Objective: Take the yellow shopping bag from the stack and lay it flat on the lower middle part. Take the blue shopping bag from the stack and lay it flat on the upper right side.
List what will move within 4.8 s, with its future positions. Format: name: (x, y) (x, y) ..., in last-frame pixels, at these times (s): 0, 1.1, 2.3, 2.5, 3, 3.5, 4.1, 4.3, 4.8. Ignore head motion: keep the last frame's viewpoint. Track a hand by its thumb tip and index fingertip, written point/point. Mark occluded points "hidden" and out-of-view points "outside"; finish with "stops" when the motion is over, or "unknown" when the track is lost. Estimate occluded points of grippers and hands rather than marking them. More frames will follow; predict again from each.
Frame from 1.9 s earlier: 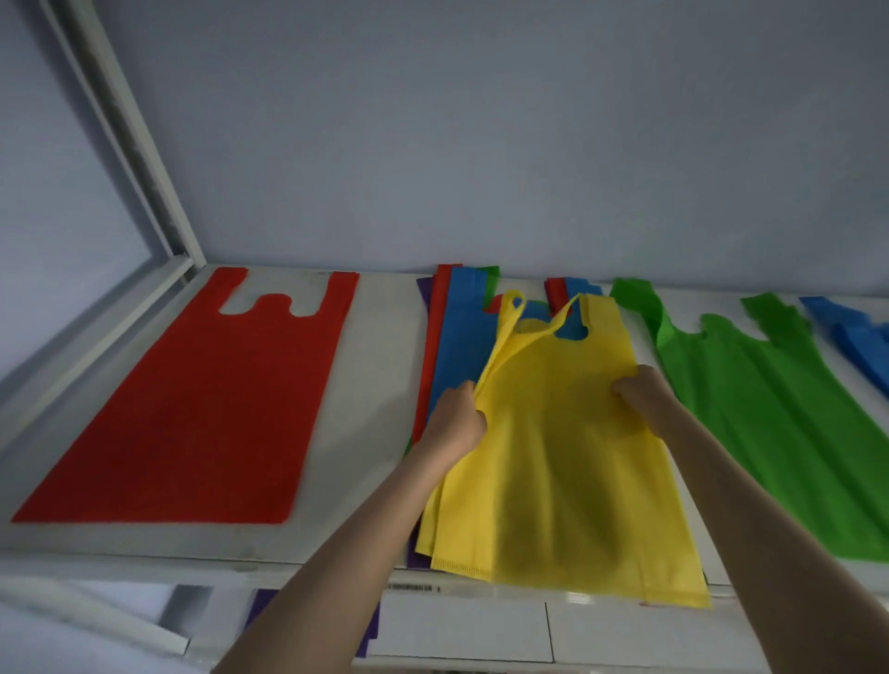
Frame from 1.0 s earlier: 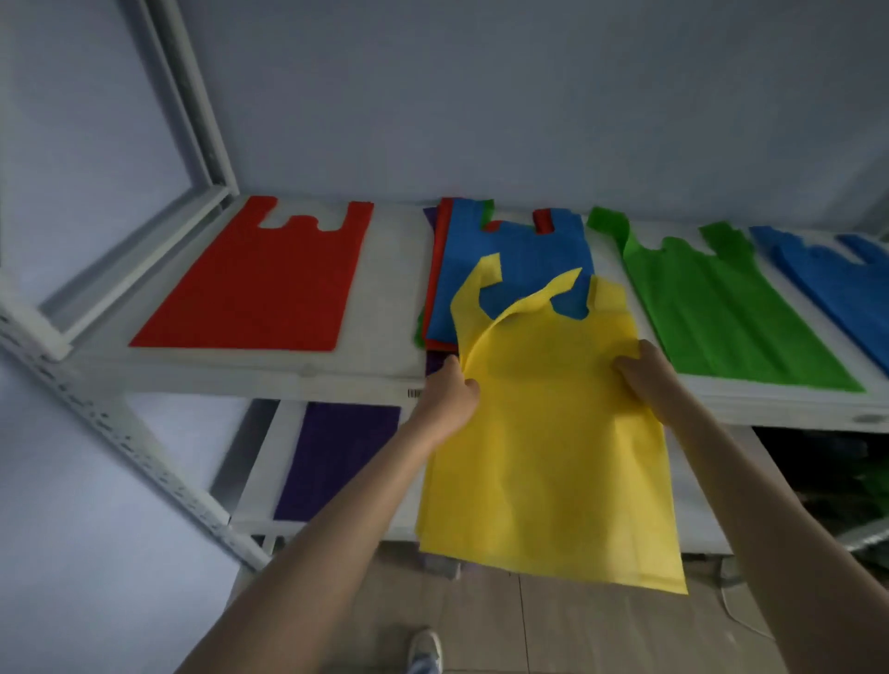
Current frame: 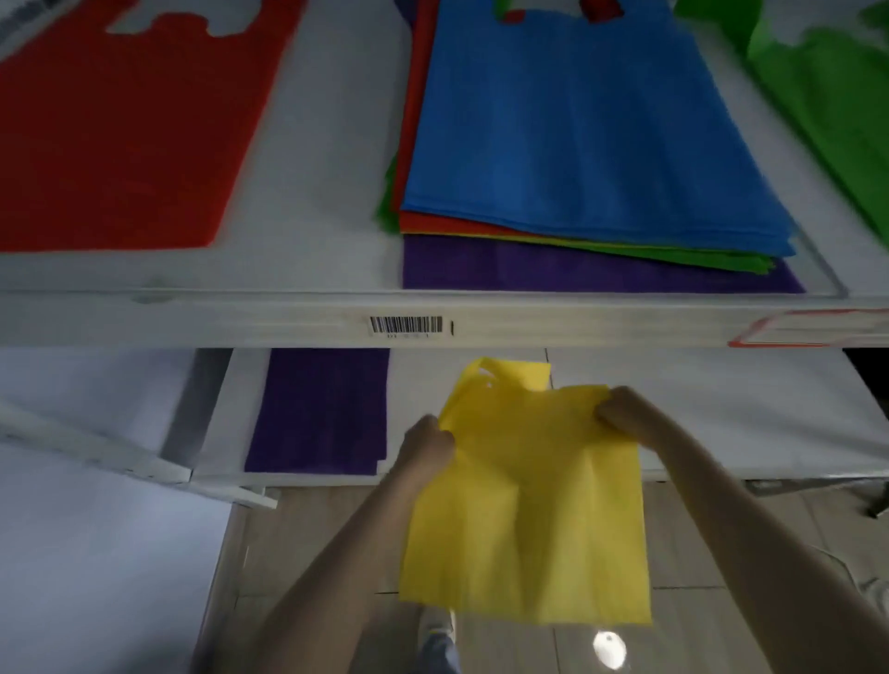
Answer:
yellow shopping bag: (531, 493) (489, 420) stops
blue shopping bag: (576, 125) (576, 125) (576, 125) (569, 140) (577, 140) (555, 146) (595, 143) (660, 111) outside
left hand: (438, 429)/(439, 426) (432, 400)/(433, 409) (453, 30)/(444, 67) (457, 50)/(427, 59) (450, 84)/(432, 82) (432, 77)/(405, 71) (475, 42)/(444, 48) outside outside
right hand: (603, 409)/(596, 415) (544, 382)/(532, 382) outside/(708, 9) (704, 39)/(702, 67) (648, 35)/(657, 22) (653, 49)/(658, 49) (689, 51)/(688, 51) (755, 7)/(743, 5) outside

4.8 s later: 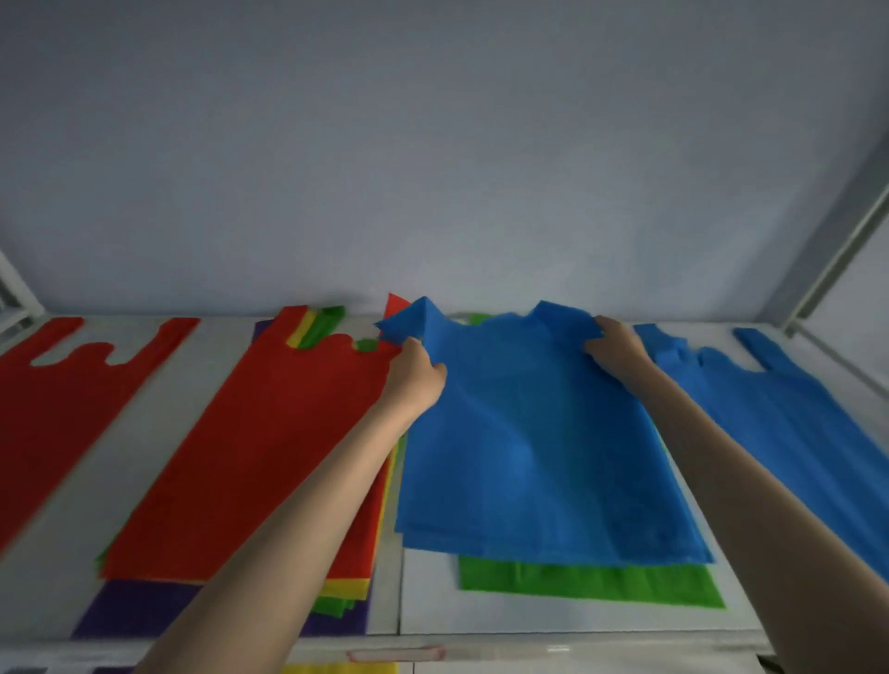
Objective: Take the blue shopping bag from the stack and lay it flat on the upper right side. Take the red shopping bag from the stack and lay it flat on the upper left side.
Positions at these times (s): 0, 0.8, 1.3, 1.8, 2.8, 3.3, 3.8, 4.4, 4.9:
blue shopping bag: (535, 438) outside outside (524, 312) stops
red shopping bag: (271, 452) (271, 452) (271, 452) (271, 452) (328, 456) (324, 461) (317, 463) (340, 464) (343, 461)
left hand: (435, 363)/(423, 356) (720, 401)/(686, 390) (695, 422)/(667, 409) (558, 413)/(542, 395) (237, 419)/(201, 408) (234, 412)/(197, 403) (230, 419)/(200, 406) (243, 418)/(212, 408) (255, 428)/(215, 414)
right hand: (594, 344)/(592, 323) (868, 394)/(840, 370) (862, 392)/(838, 367) (695, 369)/(669, 368) (395, 378)/(410, 371) (377, 375)/(380, 354) (368, 390)/(345, 364) (393, 368)/(416, 369) (397, 376)/(411, 381)

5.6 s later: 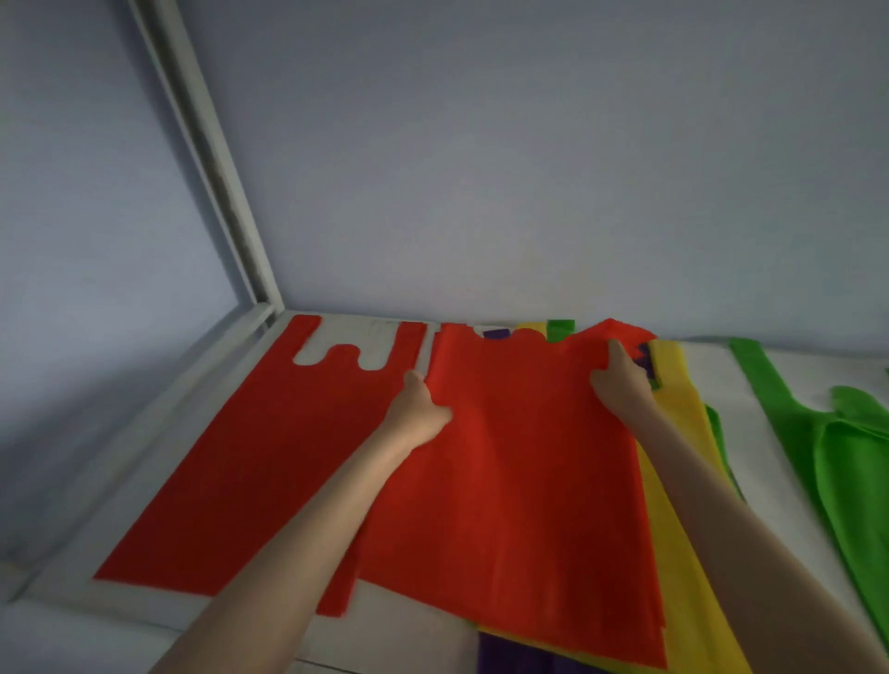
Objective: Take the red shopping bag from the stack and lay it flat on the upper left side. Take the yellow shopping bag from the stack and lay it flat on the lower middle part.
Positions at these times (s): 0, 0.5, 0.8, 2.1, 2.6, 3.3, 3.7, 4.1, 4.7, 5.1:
red shopping bag: (517, 479) (299, 398) (288, 456) (293, 447) stops
yellow shopping bag: (681, 514) (681, 514) (681, 514) (681, 514) (590, 522) (587, 523) (615, 524) (634, 532) (638, 539) (636, 551)
left hand: (446, 408)/(418, 376) (242, 354)/(230, 332) (230, 431)/(217, 414) (515, 420)/(495, 421) (529, 444)/(494, 421) (518, 451)/(485, 420) (545, 459)/(504, 426) (551, 464)/(571, 418) (545, 457)/(529, 431) (537, 477)/(529, 467)
right hand: (600, 373)/(610, 341) (411, 307)/(427, 282) (387, 388)/(407, 378) (638, 392)/(623, 381) (697, 437)/(711, 421) (683, 428)/(688, 405) (721, 432)/(730, 428) (721, 434)/(717, 427) (731, 443)/(733, 453) (737, 468)/(738, 468)

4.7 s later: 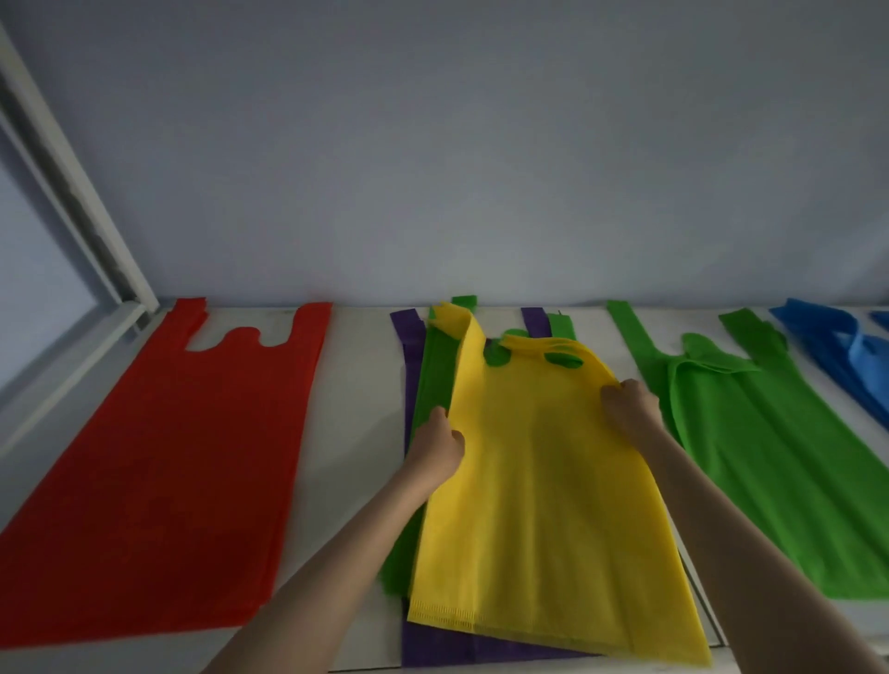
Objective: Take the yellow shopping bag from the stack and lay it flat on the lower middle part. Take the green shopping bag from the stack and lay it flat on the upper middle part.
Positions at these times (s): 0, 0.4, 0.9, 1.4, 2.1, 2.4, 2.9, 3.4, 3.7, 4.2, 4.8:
yellow shopping bag: (546, 486) (542, 510) (583, 563) outside outside outside (476, 623) (462, 631) (458, 637) outside outside
left hand: (455, 426)/(440, 404) (450, 446)/(443, 437) (473, 516)/(470, 515) outside outside outside (419, 596)/(407, 578) (412, 614)/(394, 592) (409, 621)/(391, 606) outside outside
right hand: (611, 390)/(613, 399) (615, 410)/(617, 410) (680, 446)/(673, 438) (746, 594)/(734, 574) outside outside (514, 540)/(525, 527) (504, 569)/(513, 543) (506, 577)/(511, 554) outside outside

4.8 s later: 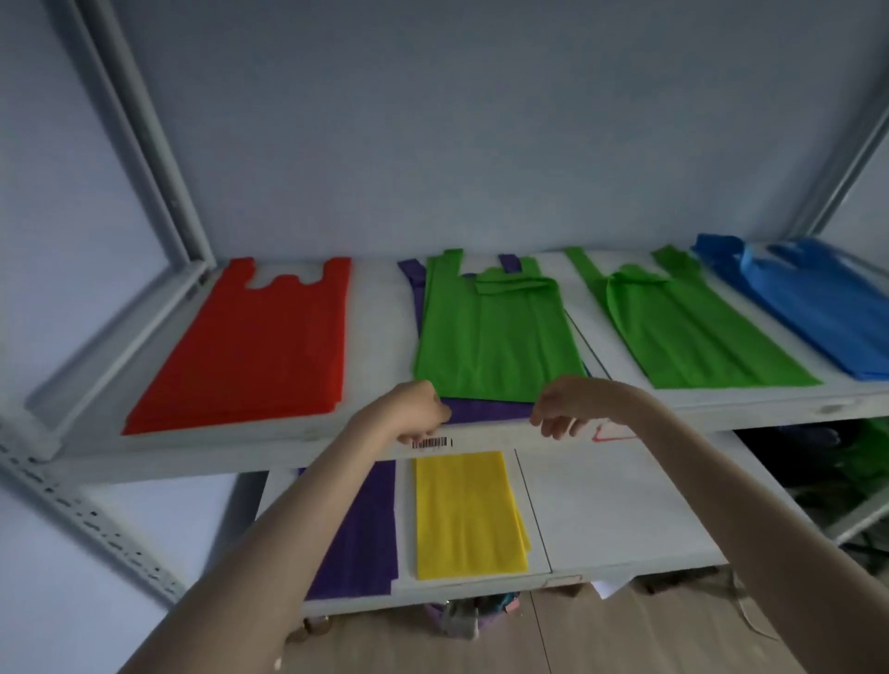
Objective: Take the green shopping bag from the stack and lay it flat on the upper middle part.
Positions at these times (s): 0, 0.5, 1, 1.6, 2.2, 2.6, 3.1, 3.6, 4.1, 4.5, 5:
green shopping bag: (495, 333) (495, 333) (495, 346) (497, 349) (500, 350) (499, 350) (566, 312) (690, 305) (679, 330) stops
left hand: (446, 407)/(441, 423) (442, 326)/(422, 324) (438, 315)/(412, 312) (440, 320)/(429, 318) (436, 326)/(421, 327) (436, 322)/(423, 330) (506, 266)/(505, 273) (636, 275)/(625, 282) (618, 311)/(607, 313) (617, 314)/(596, 308) (608, 315)/(586, 307)
right hand: (536, 417)/(537, 430) (571, 293)/(568, 298) (548, 298)/(559, 291) (551, 292)/(561, 281) (546, 299)/(547, 300) (540, 299)/(549, 306) (582, 252)/(582, 252) (702, 253)/(696, 259) (700, 289)/(698, 297) (714, 285)/(714, 282) (723, 281)/(714, 277)

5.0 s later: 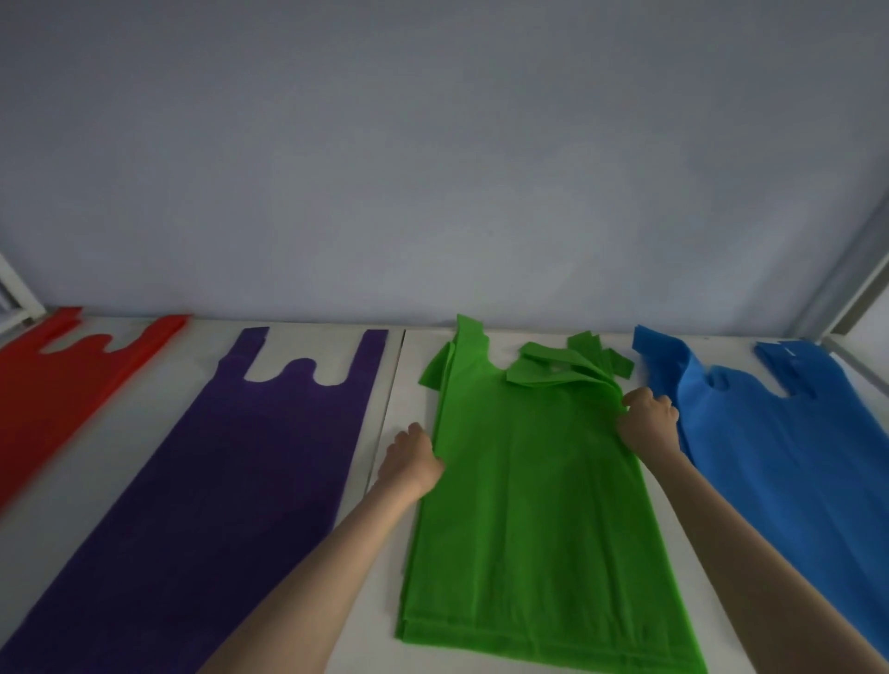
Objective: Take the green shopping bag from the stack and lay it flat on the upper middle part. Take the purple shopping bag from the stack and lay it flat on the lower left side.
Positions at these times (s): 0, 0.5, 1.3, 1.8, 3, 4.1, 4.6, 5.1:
green shopping bag: (538, 500) (487, 484) (487, 484) (487, 484) (487, 484) (487, 484) (487, 484) hidden
purple shopping bag: (229, 500) (229, 500) (231, 502) (236, 498) (196, 561) outside outside outside
left hand: (434, 456)/(419, 434) (294, 447)/(278, 432) (177, 476)/(143, 452) (180, 468)/(159, 460) (132, 502)/(152, 487) outside outside outside
right hand: (636, 419)/(633, 404) (502, 381)/(502, 388) (347, 418)/(388, 413) (356, 419)/(380, 423) (340, 445)/(364, 426) (140, 611)/(175, 558) outside outside

